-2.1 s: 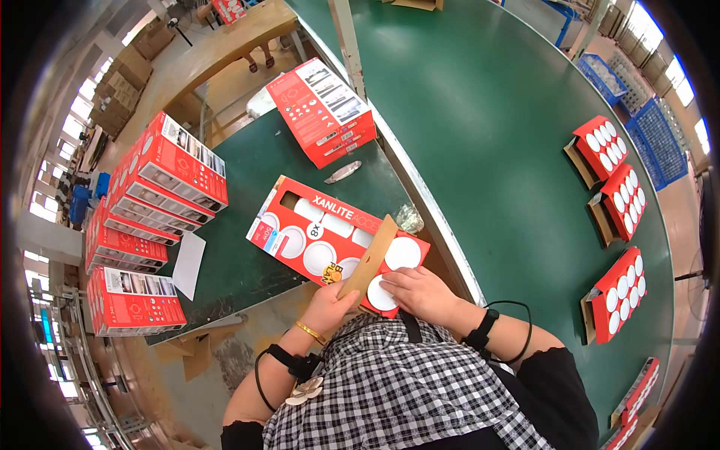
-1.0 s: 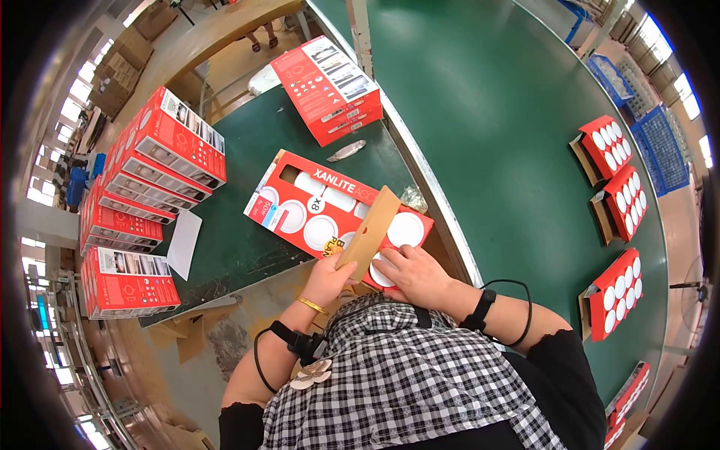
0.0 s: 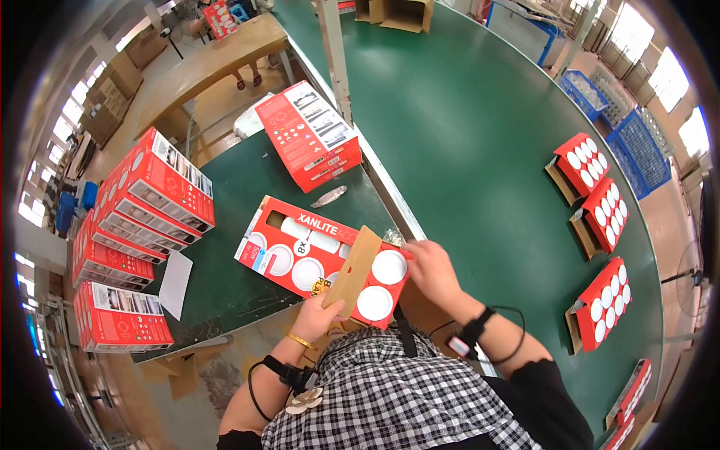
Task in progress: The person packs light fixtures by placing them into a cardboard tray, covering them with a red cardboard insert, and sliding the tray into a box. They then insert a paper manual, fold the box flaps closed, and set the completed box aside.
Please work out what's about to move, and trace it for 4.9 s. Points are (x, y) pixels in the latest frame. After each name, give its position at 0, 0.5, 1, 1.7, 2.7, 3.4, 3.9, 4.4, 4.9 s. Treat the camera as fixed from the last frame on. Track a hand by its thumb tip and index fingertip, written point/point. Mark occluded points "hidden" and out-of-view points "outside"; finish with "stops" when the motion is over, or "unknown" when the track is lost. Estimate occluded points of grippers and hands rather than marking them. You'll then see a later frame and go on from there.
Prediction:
red Xanlite product box: (306, 254) (325, 252) (261, 239) (216, 244) (207, 238) stops
red cardboard tray of light fixtures: (380, 286) (345, 255) (252, 253) (184, 250) (180, 249) (174, 257) (173, 248) stops
white paper manual: (174, 283) (174, 283) (174, 283) (174, 283) (174, 283) (174, 283) (174, 283) (179, 278) (159, 304)
left hand: (342, 301)/(345, 294) (360, 318)/(364, 308) (187, 257)/(187, 235) (138, 225)/(145, 197) (145, 268)/(141, 256) (145, 283)/(137, 274) (138, 273)/(123, 264) (179, 291)/(166, 280) (135, 319)/(139, 318)
right hand: (412, 266)/(407, 251) (377, 294)/(377, 298) (319, 268)/(290, 253) (181, 277)/(157, 259) (180, 257)/(171, 235) (156, 241)/(143, 233) (154, 291)/(143, 273) (151, 299)/(129, 279) (138, 315)/(120, 303)

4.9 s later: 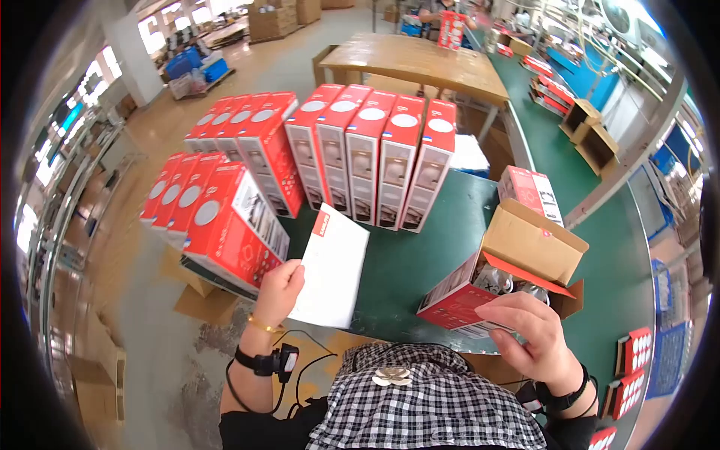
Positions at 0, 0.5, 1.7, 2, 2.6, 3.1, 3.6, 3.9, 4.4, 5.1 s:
red Xanlite product box: (501, 279) (501, 279) (511, 282) (502, 277) (509, 274) (513, 271) (512, 273) (514, 272) (515, 270) (514, 282)
red cardboard tray of light fixtures: (520, 281) (520, 281) (528, 287) (518, 285) (507, 269) (506, 267) (493, 271) (496, 266) (500, 272) (506, 285)
white paper manual: (331, 268) (504, 363) (620, 322) (619, 303) (610, 297) (579, 306) (569, 293) (565, 288) (517, 294) (490, 301)
left hand: (303, 271)/(306, 271) (453, 432)/(472, 406) (517, 329)/(527, 311) (517, 328)/(526, 312) (493, 318)/(498, 311) (489, 320)/(496, 308) (478, 322)/(485, 321) (476, 322)/(483, 323) (479, 322)/(486, 321) (473, 328)/(479, 327)
right hand: (493, 337)/(484, 314) (583, 362)/(527, 346) (641, 355)/(647, 339) (646, 337)/(651, 316) (627, 332)/(628, 301) (616, 336)/(615, 304) (612, 327)/(604, 286) (611, 304)/(594, 275) (551, 317)/(545, 302) (514, 334)/(519, 323)

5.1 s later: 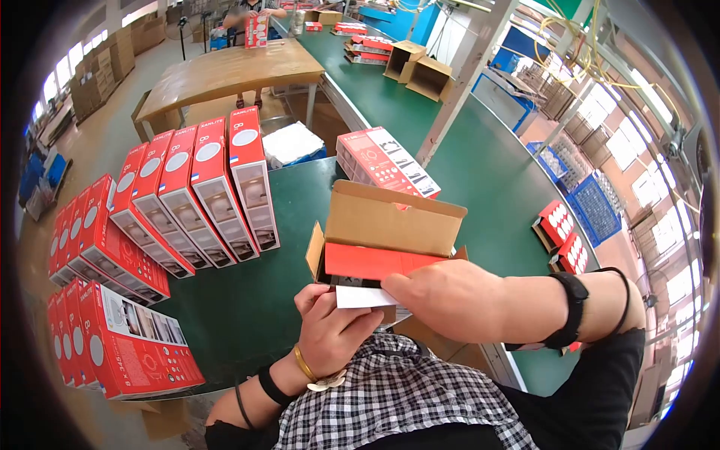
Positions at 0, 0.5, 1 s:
left hand: (371, 321)/(375, 319) (371, 319)/(375, 321) (320, 298)/(291, 244)
right hand: (412, 309)/(410, 297) (428, 300)/(424, 291) (469, 280)/(472, 252)

